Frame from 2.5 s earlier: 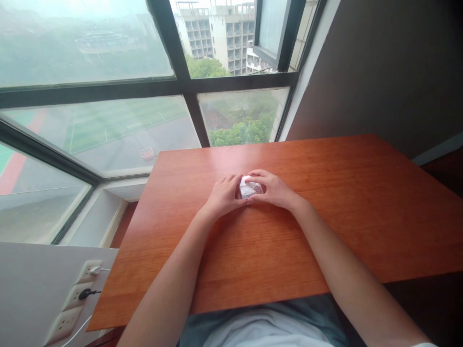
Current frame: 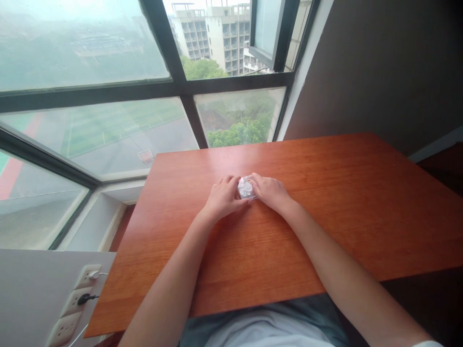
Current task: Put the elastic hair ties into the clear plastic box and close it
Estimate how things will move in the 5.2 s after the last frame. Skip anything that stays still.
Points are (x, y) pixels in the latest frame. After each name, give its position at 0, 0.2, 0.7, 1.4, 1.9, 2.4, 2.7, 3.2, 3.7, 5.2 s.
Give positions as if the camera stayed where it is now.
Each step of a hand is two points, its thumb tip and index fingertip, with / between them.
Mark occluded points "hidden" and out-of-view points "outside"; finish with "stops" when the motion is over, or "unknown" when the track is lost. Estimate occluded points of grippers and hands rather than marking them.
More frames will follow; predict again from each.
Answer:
clear plastic box: (247, 189) (248, 189) (248, 189) (257, 184) (291, 177) (295, 180) stops
clear box lid with white label: (247, 186) (248, 186) (248, 186) (256, 181) (290, 175) (294, 177) stops
bunch of colorful elastic hair ties: (247, 189) (247, 189) (247, 189) (255, 184) (275, 182) (294, 179) stops
right hand: (252, 183)/(252, 181) (254, 180)/(252, 178) (256, 177)/(253, 179) (253, 186)/(252, 177) (281, 175)/(286, 167) (238, 194)/(237, 199) stops

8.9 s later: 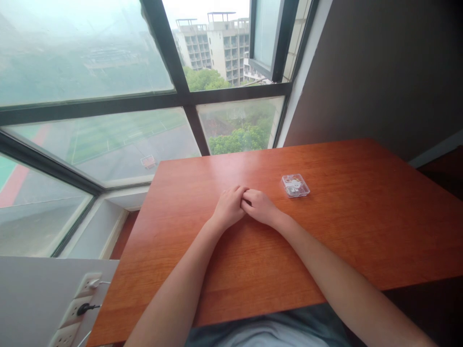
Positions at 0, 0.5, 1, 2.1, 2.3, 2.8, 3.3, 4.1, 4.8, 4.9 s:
clear plastic box: (295, 187) (295, 187) (295, 187) (252, 197) (251, 197) (251, 196) (252, 196) (252, 196) (244, 193) (242, 193)
clear box lid with white label: (295, 183) (295, 183) (295, 183) (252, 194) (251, 194) (251, 193) (252, 193) (254, 194) stops
bunch of colorful elastic hair ties: (294, 186) (294, 186) (294, 186) (252, 197) (251, 198) (251, 197) (252, 197) (248, 196) (244, 195) (242, 195)
left hand: (244, 205)/(251, 193) (244, 205)/(251, 193) (247, 204)/(250, 195) (256, 213)/(254, 181) (253, 209)/(252, 180) (251, 205)/(251, 180) (253, 206)/(253, 180) (255, 212)/(254, 181) (249, 204)/(245, 178) (247, 204)/(244, 177)
right hand: (241, 201)/(242, 206) (241, 201)/(242, 206) (249, 195)/(248, 199) (246, 196)/(248, 191) (246, 198)/(247, 188) (246, 196)/(248, 187) (246, 195)/(249, 190) (248, 196)/(250, 191) (251, 194)/(251, 184) (251, 194)/(250, 185)

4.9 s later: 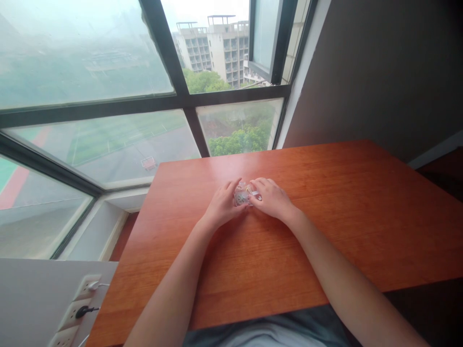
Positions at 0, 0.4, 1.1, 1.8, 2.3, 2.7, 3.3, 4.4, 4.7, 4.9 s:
clear plastic box: (242, 195) (238, 193) (202, 181) (202, 188) (208, 187) (207, 185) (203, 179) (232, 189) (241, 192) (239, 188)
bunch of colorful elastic hair ties: (242, 197) (238, 195) (200, 181) (203, 191) (211, 191) (217, 192) (211, 188) stops
left hand: (247, 205)/(243, 179) (242, 204)/(240, 177) (210, 189)/(199, 168) (205, 198)/(206, 174) (209, 196)/(211, 172) (211, 193)/(210, 171) (212, 185)/(202, 166) (236, 197)/(229, 171) (241, 202)/(239, 179) (238, 197)/(234, 178)
right hand: (250, 196)/(250, 186) (248, 196)/(248, 187) (250, 200)/(248, 192) (251, 201)/(248, 191) (251, 201)/(248, 191) (250, 201)/(248, 191) (251, 200)/(248, 191) (254, 194)/(250, 183) (259, 185)/(255, 173) (255, 185)/(254, 174)

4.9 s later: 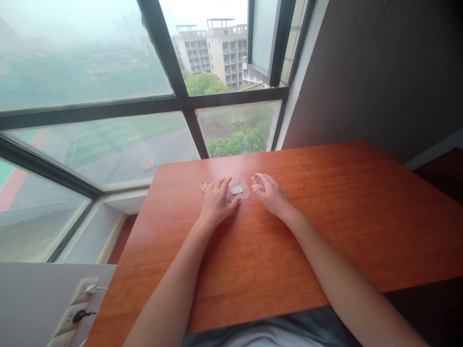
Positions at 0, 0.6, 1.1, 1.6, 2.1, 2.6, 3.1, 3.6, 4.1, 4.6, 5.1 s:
clear plastic box: (239, 190) (233, 187) (228, 187) stops
clear box lid with white label: (258, 186) (255, 190) (256, 184) (255, 195) (245, 182) stops
left hand: (238, 199)/(234, 179) (217, 195)/(218, 187) (226, 194)/(224, 194) (224, 190)/(226, 185) (248, 208)/(248, 209) (260, 220)/(259, 221) stops
right hand: (254, 186)/(253, 175) (250, 191)/(250, 179) (256, 184)/(251, 176) (260, 185)/(258, 184) (258, 186)/(254, 186) (249, 195)/(254, 205) stops

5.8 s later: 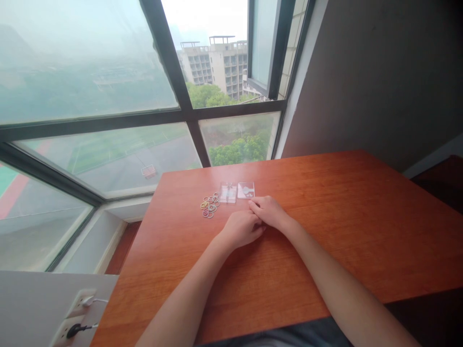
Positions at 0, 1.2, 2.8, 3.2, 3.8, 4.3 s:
left hand: (260, 227)/(258, 231) (260, 227)/(258, 231) (278, 232)/(274, 232) (284, 239)/(292, 229) (242, 203)/(246, 196) (216, 193)/(216, 193)

